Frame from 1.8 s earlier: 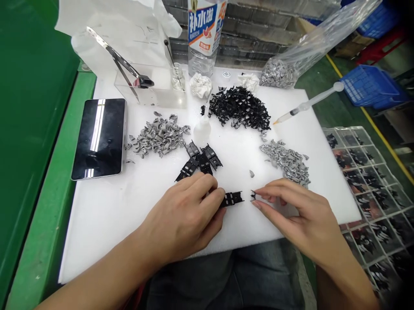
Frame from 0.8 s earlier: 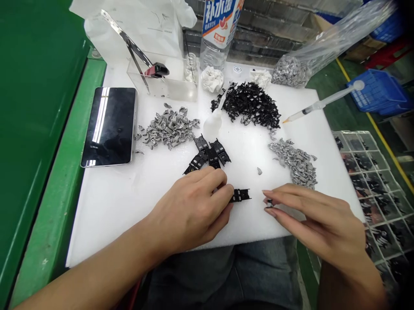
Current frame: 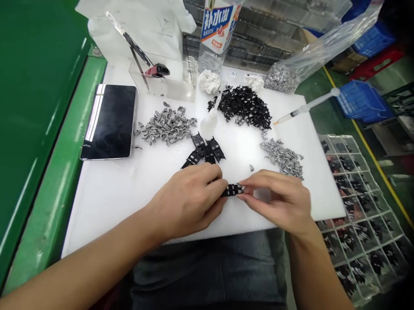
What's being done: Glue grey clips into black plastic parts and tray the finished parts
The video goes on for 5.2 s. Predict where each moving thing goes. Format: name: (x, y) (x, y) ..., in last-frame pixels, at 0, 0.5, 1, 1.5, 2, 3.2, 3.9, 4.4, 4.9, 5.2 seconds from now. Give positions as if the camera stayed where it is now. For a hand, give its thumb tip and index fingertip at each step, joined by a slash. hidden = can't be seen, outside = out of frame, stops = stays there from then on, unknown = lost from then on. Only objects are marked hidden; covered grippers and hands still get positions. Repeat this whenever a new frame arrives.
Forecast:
black plastic part: (232, 189) (232, 190) (231, 199) (227, 198) (225, 196) (232, 195) (227, 208) (207, 182) (207, 185) (206, 186)
small black clip: (241, 188) (245, 192) (244, 199) (238, 196) hidden hidden hidden hidden hidden hidden
white glue bottle with long nozzle: (208, 124) (208, 124) (208, 124) (208, 124) (208, 124) (241, 131) (253, 128) (248, 163) (246, 166) (255, 172)
left hand: (224, 196)/(228, 191) (225, 199)/(226, 189) (225, 206)/(229, 197) (224, 203)/(226, 198) (224, 201)/(225, 196) (208, 201)/(236, 189) (213, 209)/(230, 201) (206, 189)/(215, 171) (208, 194)/(215, 174) (205, 193)/(213, 174)
right hand: (244, 198)/(241, 188) (247, 199)/(246, 185) (243, 210)/(242, 195) (238, 202)/(234, 193) (232, 196)/(235, 202) (243, 135)/(240, 132) (243, 135)/(249, 133) (224, 177)/(223, 175) (223, 181)/(222, 181) (224, 186)/(214, 180)

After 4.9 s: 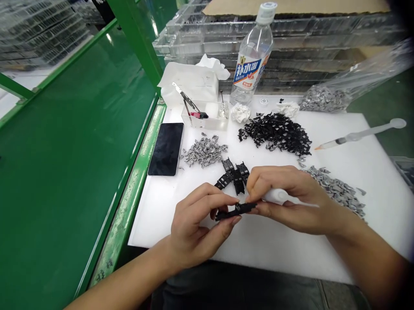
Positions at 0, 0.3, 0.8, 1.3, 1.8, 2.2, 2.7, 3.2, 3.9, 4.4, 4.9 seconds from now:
black plastic part: (234, 211) (233, 212) (235, 215) (233, 204) (235, 205) (235, 206) (235, 207) (229, 197) (228, 198) (230, 199) (235, 207)
white glue bottle with long nozzle: (276, 196) (284, 206) (282, 205) (308, 174) (312, 175) (310, 176) (310, 177) (318, 198) (317, 211) (287, 147) (276, 151)
left hand: (235, 219)/(241, 203) (232, 217)/(240, 203) (233, 220)/(245, 203) (236, 208)/(242, 205) (237, 209)/(242, 211) (238, 210)/(242, 213) (237, 210)/(242, 213) (220, 192)/(216, 217) (219, 191)/(216, 218) (226, 194)/(221, 219) (234, 204)/(226, 226)
right hand: (249, 209)/(248, 210) (250, 215)/(240, 209) (251, 222)/(242, 213) (290, 180)/(279, 162) (297, 158)/(280, 177) (281, 161)/(272, 180) (284, 159)/(270, 178) (299, 186)/(277, 191) (277, 212)/(268, 194) (269, 152)/(276, 129) (250, 149)/(252, 136)

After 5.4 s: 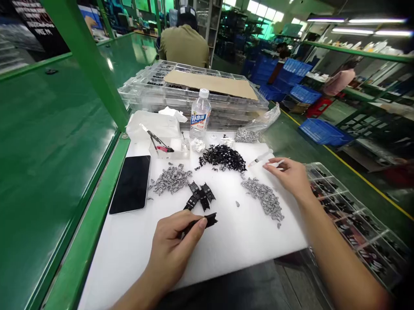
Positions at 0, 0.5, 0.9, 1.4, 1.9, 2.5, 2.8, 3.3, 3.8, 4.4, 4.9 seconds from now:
black plastic part: (205, 221) (207, 220) (203, 219) (203, 218) (206, 217) (203, 212) (200, 212) (201, 212) (205, 216) (207, 221) (222, 236)
thin metal applicator pin: (184, 141) (184, 141) (186, 139) (189, 128) (242, 200) (244, 206) (234, 212) (246, 199) (186, 131) (185, 141) (185, 141)
left hand: (205, 220)/(206, 235) (207, 218)/(210, 230) (204, 218)/(208, 229) (203, 216)/(207, 228) (207, 221)/(215, 218) (199, 212)/(196, 241) (194, 209)/(191, 239) (196, 209)/(192, 240) (203, 215)/(206, 229) (208, 222)/(212, 219) (225, 247)/(229, 235)

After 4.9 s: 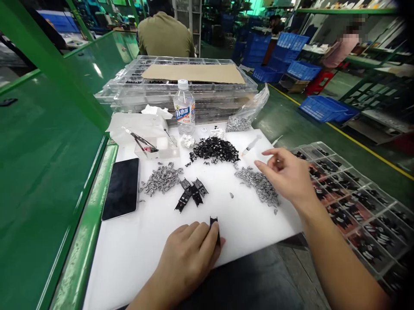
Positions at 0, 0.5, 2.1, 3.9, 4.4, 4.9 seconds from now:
syringe with orange tip: (251, 145) (301, 180) hidden hidden hidden (272, 227)
left hand: (218, 241)/(221, 229) (224, 248)/(216, 222) stops
right hand: (257, 163)/(263, 156) (274, 180)/(275, 171) unknown

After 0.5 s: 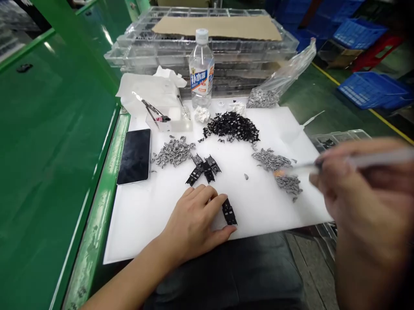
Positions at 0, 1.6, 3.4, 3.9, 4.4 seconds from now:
syringe with orange tip: (356, 161) hidden hidden hidden (293, 212)

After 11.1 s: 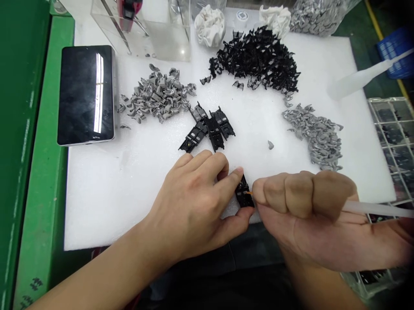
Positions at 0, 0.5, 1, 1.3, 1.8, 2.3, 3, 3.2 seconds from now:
syringe with orange tip: (346, 207) (357, 109) (365, 36) stops
small grey clip: hidden hidden hidden hidden hidden (183, 90) (194, 82) (274, 109)
left hand: (253, 209)/(243, 174) (245, 206)/(243, 174) (247, 208)/(242, 178) (246, 208)/(245, 178) (247, 214)/(240, 182) (248, 215)/(239, 182) (247, 213)/(243, 178) (247, 214)/(243, 180)

